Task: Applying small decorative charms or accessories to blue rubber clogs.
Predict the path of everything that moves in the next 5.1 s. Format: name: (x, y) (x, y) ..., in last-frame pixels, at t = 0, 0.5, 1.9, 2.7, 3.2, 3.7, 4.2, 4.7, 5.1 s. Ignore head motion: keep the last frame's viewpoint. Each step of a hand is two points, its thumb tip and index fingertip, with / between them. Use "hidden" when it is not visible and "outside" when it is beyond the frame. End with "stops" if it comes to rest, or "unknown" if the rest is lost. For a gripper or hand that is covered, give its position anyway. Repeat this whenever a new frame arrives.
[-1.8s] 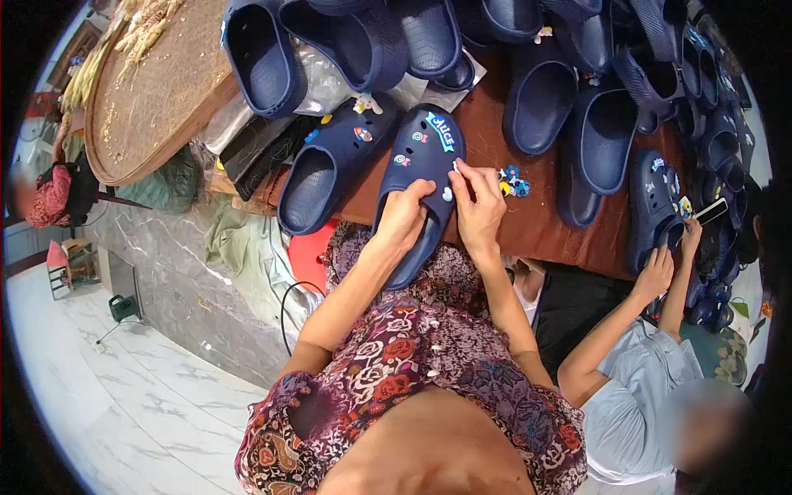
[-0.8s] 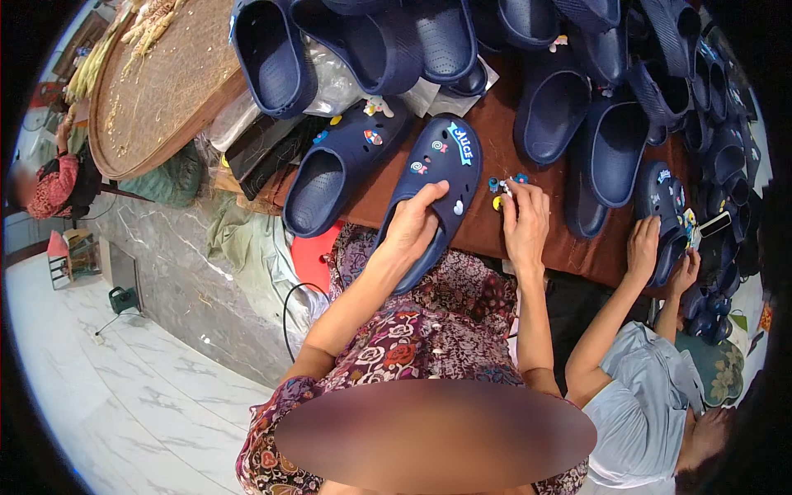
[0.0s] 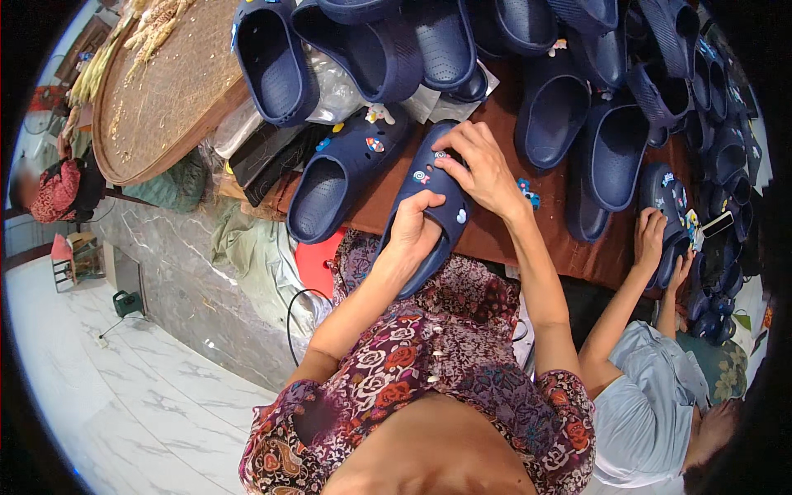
small round candy charm: (441, 155) hidden (505, 184) (474, 192) (444, 151) stops
left hand: (440, 198)/(443, 170) (439, 195)/(444, 167) (433, 184)/(442, 171) (449, 202)/(455, 193) (439, 188)/(445, 171) stops
right hand: (441, 162)/(440, 146) (443, 157)/(444, 147) (511, 182)/(511, 176) (475, 201)/(477, 192) (453, 158)/(450, 147) (449, 158)/(448, 150) (447, 153)/(448, 147) (449, 164)/(446, 154) (440, 156)/(444, 150)

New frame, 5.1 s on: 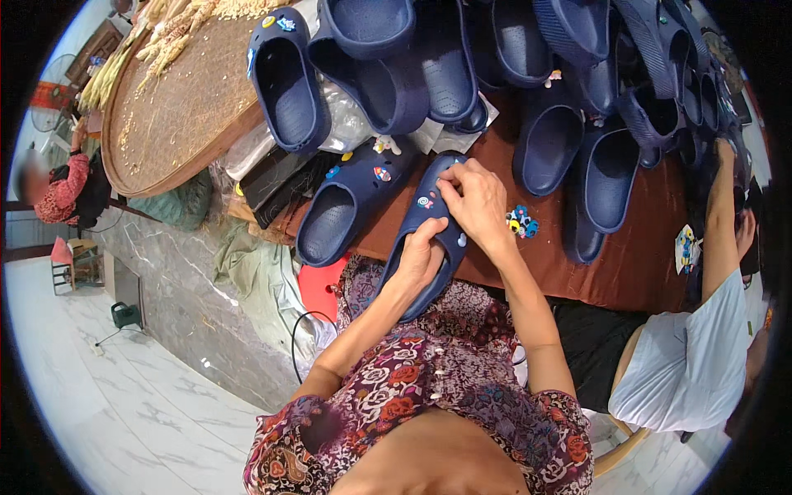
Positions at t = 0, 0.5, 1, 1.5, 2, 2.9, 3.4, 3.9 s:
navy clog with Alice and candy charms: (429, 226) (430, 224) (466, 186) (516, 85) (469, 22) outside outside outside
navy clog with white figures and yellow round charm: (582, 229) (582, 229) (582, 229) (582, 229) (582, 229) (582, 229) (577, 229) (586, 249)
small round candy charm: (442, 184) (441, 182) (478, 147) (512, 10) outside hidden hidden hidden
left hand: (442, 220)/(446, 204) (438, 217)/(445, 208) (465, 195)/(473, 176) (481, 235)/(472, 184) (435, 108)/(422, 75) (488, 9)/(452, 1) (517, 105)/(473, 56) (576, 229)/(565, 192)
right hand: (441, 184)/(446, 178) (478, 212)/(491, 192) (433, 279)/(465, 238) (511, 193)/(521, 160) (517, 143)/(505, 113) (575, 232)/(607, 230) (560, 235)/(573, 230) (557, 265)/(566, 263)

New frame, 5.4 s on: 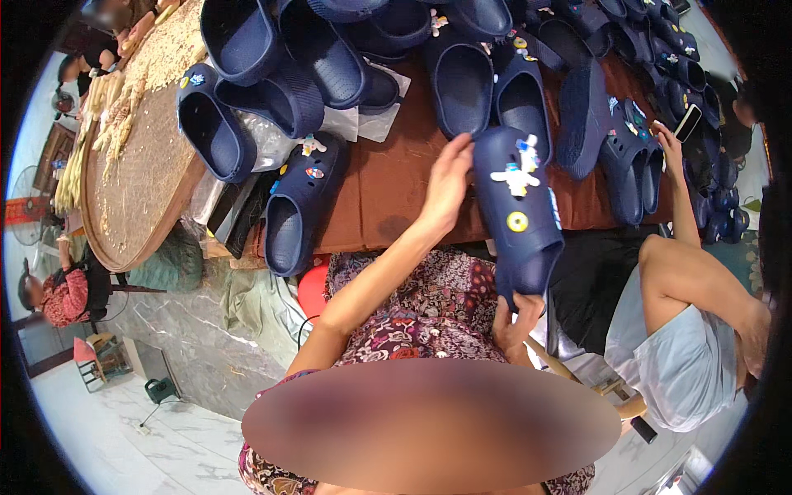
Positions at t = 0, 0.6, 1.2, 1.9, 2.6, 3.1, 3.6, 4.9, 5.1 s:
navy clog with white figures and yellow round charm: (520, 213) (396, 198) (390, 205) (391, 203) (391, 204) (389, 209) (391, 210) (399, 203) (399, 205)
navy clog with Alice and Mickey charms: (582, 118) (582, 118) (581, 118) (567, 152) stops
white bunny charm: (514, 178) (361, 159) (371, 150) (370, 151) (374, 151) (374, 152) (382, 151) (468, 160) (463, 163)
left hand: (467, 153)/(467, 135) (402, 225)/(350, 180) (362, 221)/(351, 178) (363, 222)/(355, 181) (363, 222)/(356, 181) (369, 212)/(364, 173) (365, 211)/(370, 175) (379, 219)/(361, 187) (378, 225)/(366, 200)
right hand: (502, 298)/(512, 295) (400, 283)/(407, 268) (560, 160)/(577, 157) (548, 210)/(558, 198) (477, 196)/(477, 180) (381, 158)/(375, 134) (378, 162)/(379, 143) (458, 165)/(463, 147) (462, 160)/(464, 139)

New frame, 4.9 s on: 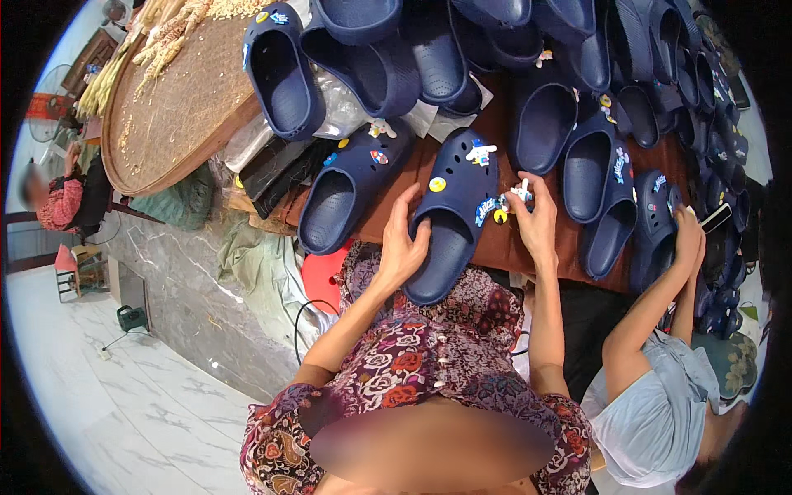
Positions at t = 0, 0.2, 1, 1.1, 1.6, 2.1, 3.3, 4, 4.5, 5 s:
navy clog with white figures and yellow round charm: (452, 214) (451, 216) (337, 153) (277, 112) (263, 36) (266, 29) stops
navy clog with Alice and two white bunny charms: (544, 118) (544, 118) (544, 118) (544, 118) (544, 118) (544, 118) (532, 128) (499, 146) (475, 178) (460, 188)
left hand: (424, 222)/(416, 186) (422, 227)/(417, 199) (299, 200)/(300, 174) (257, 153)/(261, 135) (244, 25)/(251, 15) (222, 38)/(211, 33) (521, 151)/(499, 110) (458, 164)/(458, 130) (419, 221)/(422, 184) (402, 232)/(407, 195)
right hand: (512, 194)/(521, 178) (518, 192)/(526, 172) (511, 203)/(511, 192) (514, 204)/(514, 194) (517, 217)/(517, 209) (517, 214)/(518, 205) (513, 71)/(544, 46) (514, 68)/(545, 62) (541, 84)/(557, 76) (464, 223)/(505, 187)

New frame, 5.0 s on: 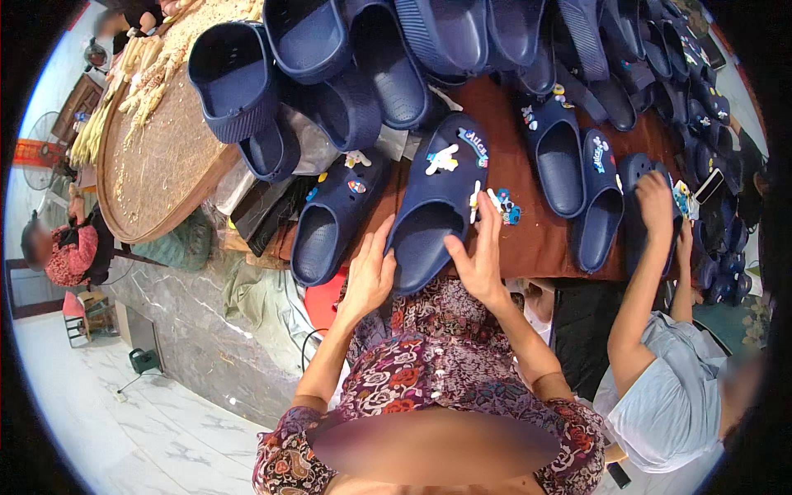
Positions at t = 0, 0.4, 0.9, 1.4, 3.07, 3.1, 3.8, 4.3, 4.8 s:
navy clog with Alice and two white bunny charms: (437, 204) (432, 195) (539, 187) (597, 180) (602, 113) stops
navy clog with donut, flower and candy charms: (554, 155) (554, 155) (549, 147) (545, 141) (505, 166) (504, 170) (426, 222) (415, 222) (417, 218)
navy clog with Alice and Mickey charms: (599, 200) (599, 200) (599, 200) (599, 200) (599, 200) (599, 200) (599, 200) (599, 200) (585, 214)
left hand: (389, 253)/(389, 217) (386, 250)/(384, 215) (481, 233)/(477, 195) (535, 168)/(509, 131) (487, 146)/(484, 123) (484, 150)/(482, 125) (394, 229)/(397, 191) (386, 231)/(385, 203) (402, 243)/(410, 223)
right hand: (447, 237)/(483, 195) (481, 211)/(504, 183) (505, 254)/(529, 228) (598, 230)/(596, 209) (512, 91)/(539, 65) (515, 91)/(540, 65) (521, 97)/(538, 82) (553, 210)/(567, 198) (564, 224)/(577, 205)

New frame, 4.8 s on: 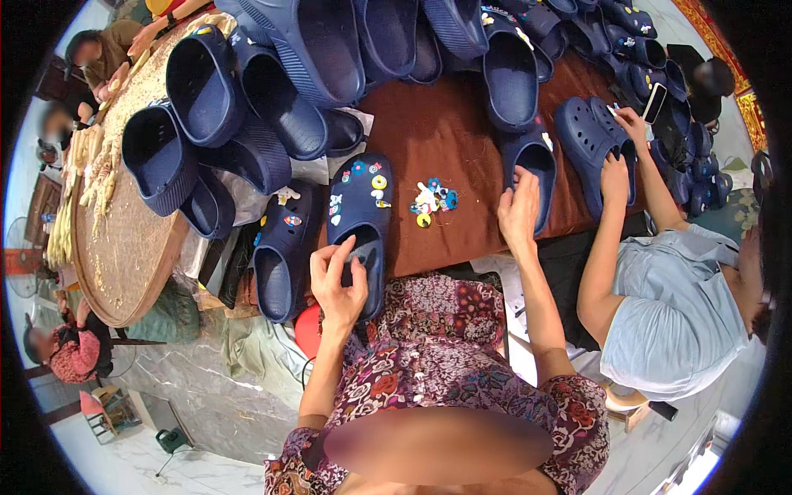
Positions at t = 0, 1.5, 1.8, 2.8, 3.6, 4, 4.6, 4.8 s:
navy clog with Alice and two white bunny charms: (510, 72) (503, 74) (475, 70) stops
navy clog with donut, flower and candy charms: (359, 233) (361, 235) (361, 235) (362, 232) (368, 233) (372, 247) stops
navy clog with Alice and Mickey charms: (528, 176) (506, 204) (506, 204) (493, 208) (482, 204) stops
left hand: (352, 260)/(351, 239) (468, 266)/(466, 228) (505, 262)/(478, 218) (387, 263)/(368, 236) (362, 210)/(366, 201) (369, 236)/(372, 224) (382, 236)/(375, 222) (381, 236)/(375, 222)
right hand: (512, 192)/(519, 169) (508, 105)/(514, 110) (477, 90)/(475, 102) (504, 184)/(508, 170) (398, 208)/(396, 195) (402, 218)/(405, 217) (387, 221)/(409, 221) (389, 220)/(407, 219)

